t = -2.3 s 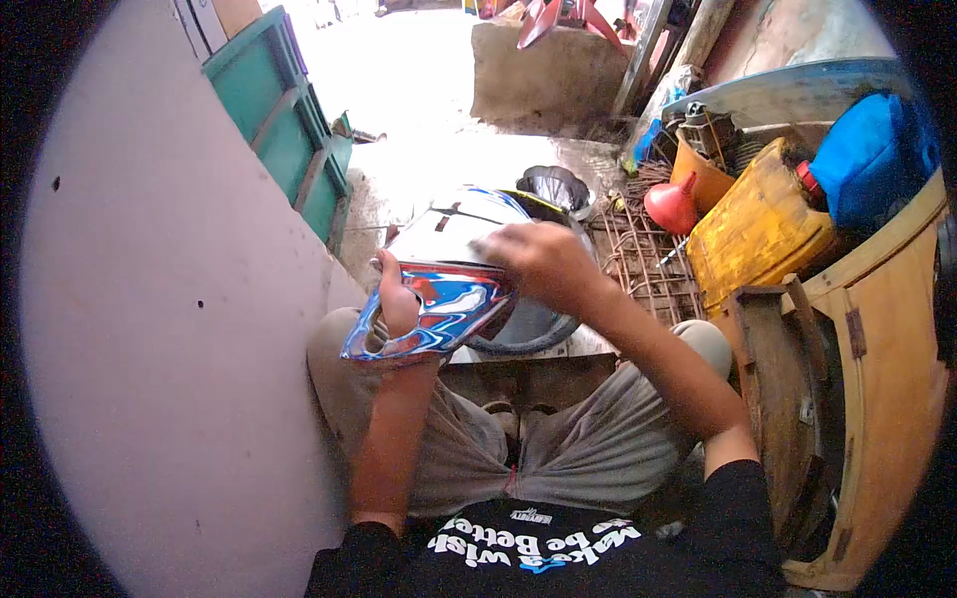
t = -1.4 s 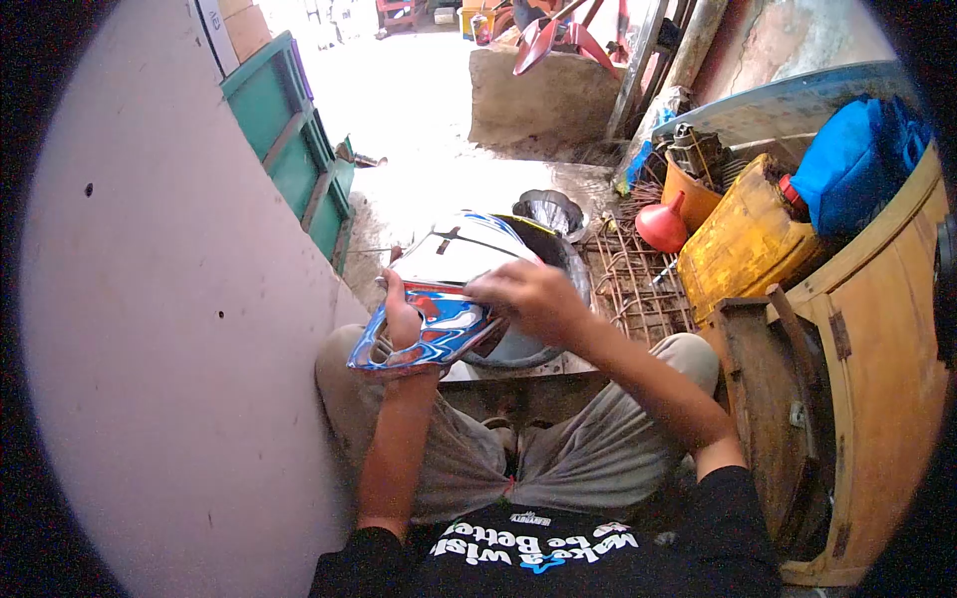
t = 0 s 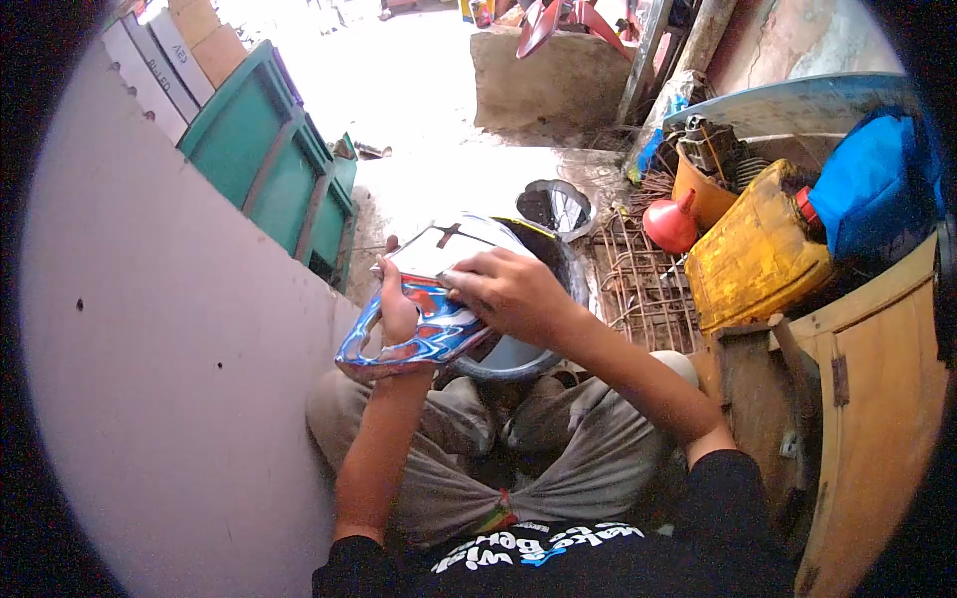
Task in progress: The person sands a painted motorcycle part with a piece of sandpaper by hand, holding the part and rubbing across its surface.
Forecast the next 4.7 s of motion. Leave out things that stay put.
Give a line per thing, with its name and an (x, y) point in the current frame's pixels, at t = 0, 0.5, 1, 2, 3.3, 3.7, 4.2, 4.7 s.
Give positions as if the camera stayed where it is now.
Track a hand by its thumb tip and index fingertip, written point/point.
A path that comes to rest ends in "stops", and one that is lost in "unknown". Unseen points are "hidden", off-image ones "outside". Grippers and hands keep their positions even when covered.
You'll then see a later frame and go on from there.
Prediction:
small grey piece of sandpaper: (447, 283) (464, 267) (451, 304) (460, 292) (445, 323) (474, 273) (448, 316) (429, 339)
right hand: (466, 295)/(452, 276) (476, 285)/(464, 267) (473, 307)/(461, 288) (472, 316)/(460, 304) (470, 325)/(457, 311) (484, 305)/(471, 289) (469, 324)/(457, 312) (459, 344)/(445, 334)

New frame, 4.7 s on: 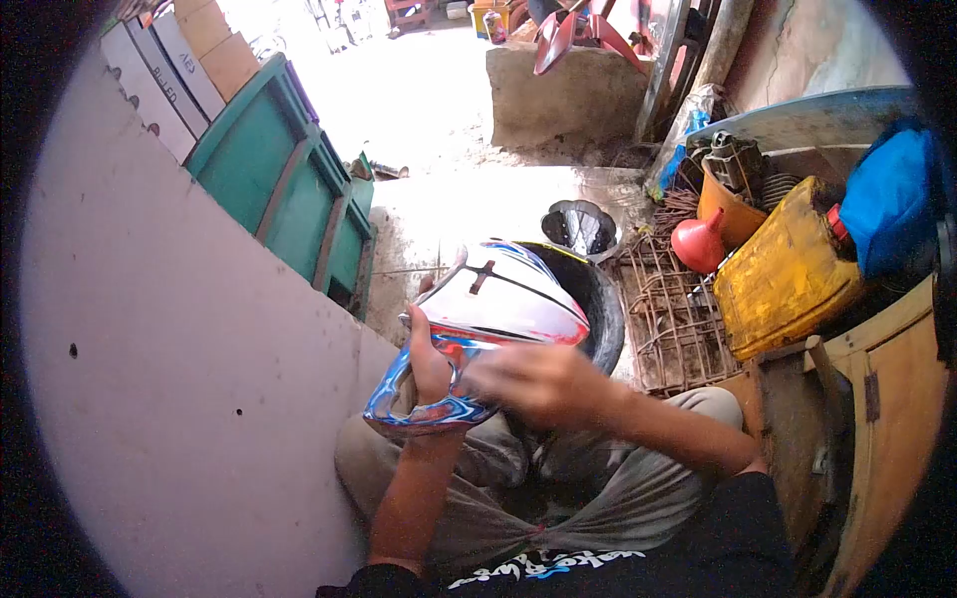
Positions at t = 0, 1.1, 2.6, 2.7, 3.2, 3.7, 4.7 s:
small grey piece of sandpaper: (470, 380) (494, 326) (486, 361) (503, 320) (484, 366) (480, 364) (466, 399)
right hand: (502, 384)/(488, 375) (517, 359)/(495, 340) (510, 369)/(494, 351) (513, 357)/(498, 341) (508, 372)/(495, 358) (506, 378)/(493, 364) (500, 378)/(488, 367)

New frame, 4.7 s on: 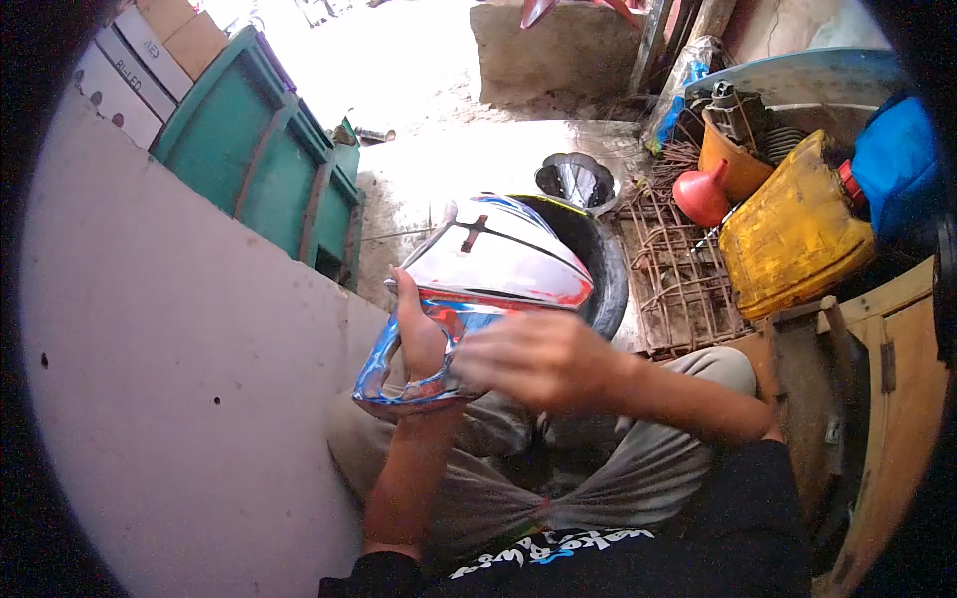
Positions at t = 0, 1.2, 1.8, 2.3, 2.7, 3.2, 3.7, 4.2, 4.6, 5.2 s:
small grey piece of sandpaper: (459, 369) (465, 334) (501, 280) (471, 336) (513, 262) (551, 256) (471, 323) (483, 306) (471, 340) (455, 387)
right hand: (497, 343)/(482, 331) (501, 352)/(474, 330) (512, 318)/(494, 300) (503, 337)/(486, 324) (528, 288)/(512, 266) (530, 269)/(524, 249) (516, 311)/(488, 295) (511, 320)/(492, 304) (507, 332)/(486, 315) (499, 367)/(479, 349)

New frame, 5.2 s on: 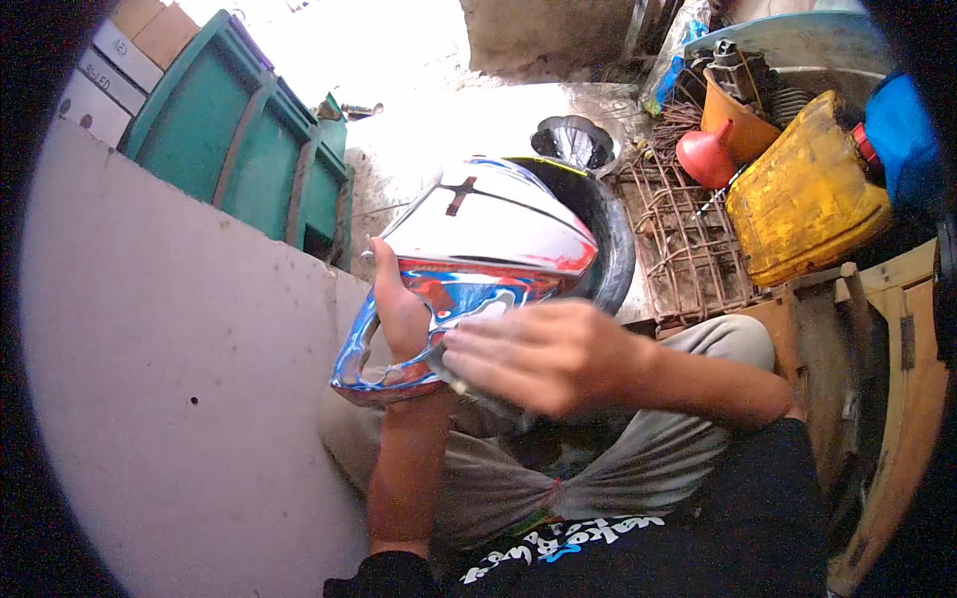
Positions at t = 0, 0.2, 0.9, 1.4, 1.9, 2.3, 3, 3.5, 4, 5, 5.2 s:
small grey piece of sandpaper: (449, 368) (472, 295) (439, 399) (442, 390) (459, 319) (460, 324) (514, 233) (451, 352) (500, 247) (470, 311) (532, 219)
left hand: (366, 229)/(428, 211) (365, 232)/(421, 216) (369, 232)/(425, 216) (373, 233)/(432, 214) (369, 233)/(427, 213) (369, 230)/(425, 210) (362, 237)/(415, 215) (352, 242)/(408, 220) stops
right hand: (498, 342)/(475, 323) (503, 328)/(483, 306) (489, 370)/(467, 351) (488, 376)/(460, 358) (493, 352)/(468, 332) (502, 312)/(479, 292) (527, 269)/(509, 252) (500, 326)/(481, 310) (520, 276)/(504, 261) (513, 298)/(505, 288) (529, 252)/(521, 237)

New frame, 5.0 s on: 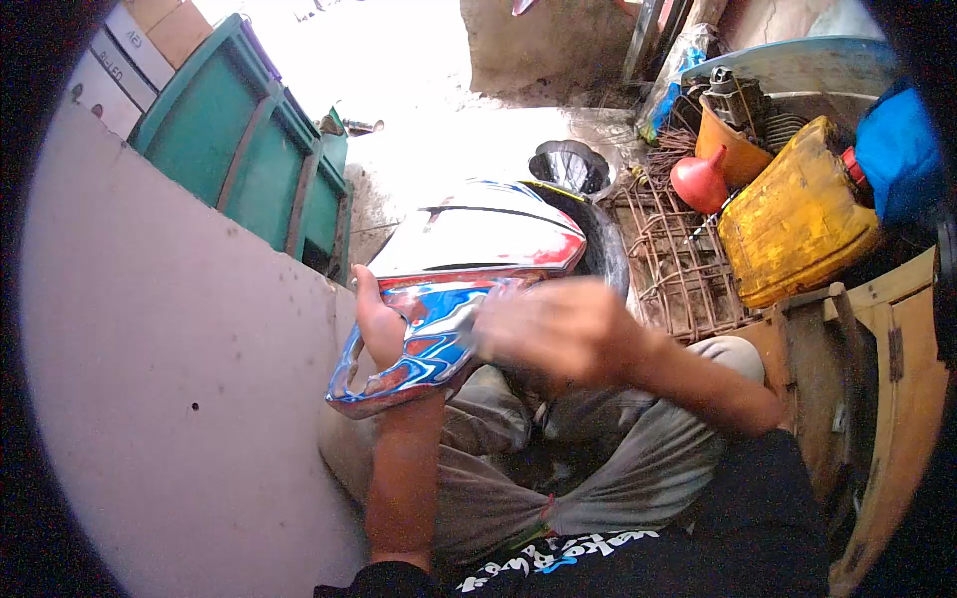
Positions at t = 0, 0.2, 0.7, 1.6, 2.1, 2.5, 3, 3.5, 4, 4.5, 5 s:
small grey piece of sandpaper: (474, 330) (535, 244) (502, 289) (486, 306) (464, 326) (459, 341) (471, 303) (517, 249) (482, 310) (463, 358) (505, 257)
left hand: (353, 253)/(408, 237) (352, 259)/(409, 241) (351, 259)/(404, 242) (362, 248)/(412, 235) (372, 246)/(428, 230) (375, 247)/(430, 233) (376, 246)/(433, 233) (377, 253)/(432, 245) (372, 246)/(430, 237) stops
right hand: (516, 319)/(508, 309) (531, 275)/(524, 261) (528, 292)/(520, 282) (520, 305)/(505, 284) (503, 343)/(485, 322) (505, 332)/(488, 316) (510, 324)/(485, 307) (530, 281)/(524, 269) (508, 319)/(496, 305) (506, 340)/(487, 321) (517, 301)/(496, 281)

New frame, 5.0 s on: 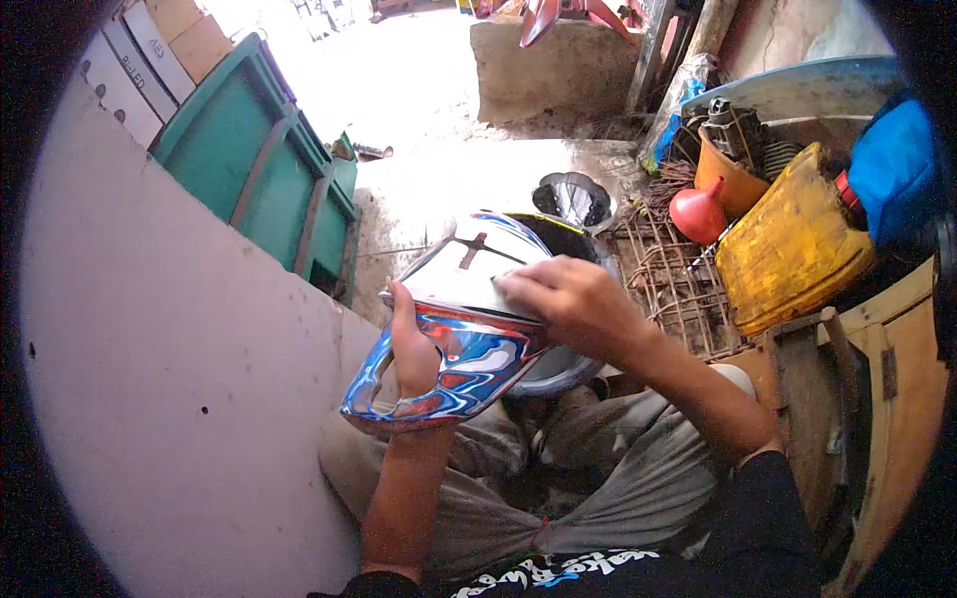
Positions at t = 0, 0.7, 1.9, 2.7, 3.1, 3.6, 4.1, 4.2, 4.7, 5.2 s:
small grey piece of sandpaper: (505, 289) (459, 375) (477, 333) (503, 292) (500, 299) (499, 292) (460, 375) (485, 325) (468, 348) (527, 274)
right hand: (516, 330)/(496, 311) (492, 383)/(474, 365) (500, 352)/(489, 340) (515, 318)/(509, 301) (507, 338)/(501, 321) (517, 316)/(507, 301) (495, 371)/(485, 361) (512, 338)/(504, 327) (503, 360)/(490, 348) (523, 311)/(517, 294)

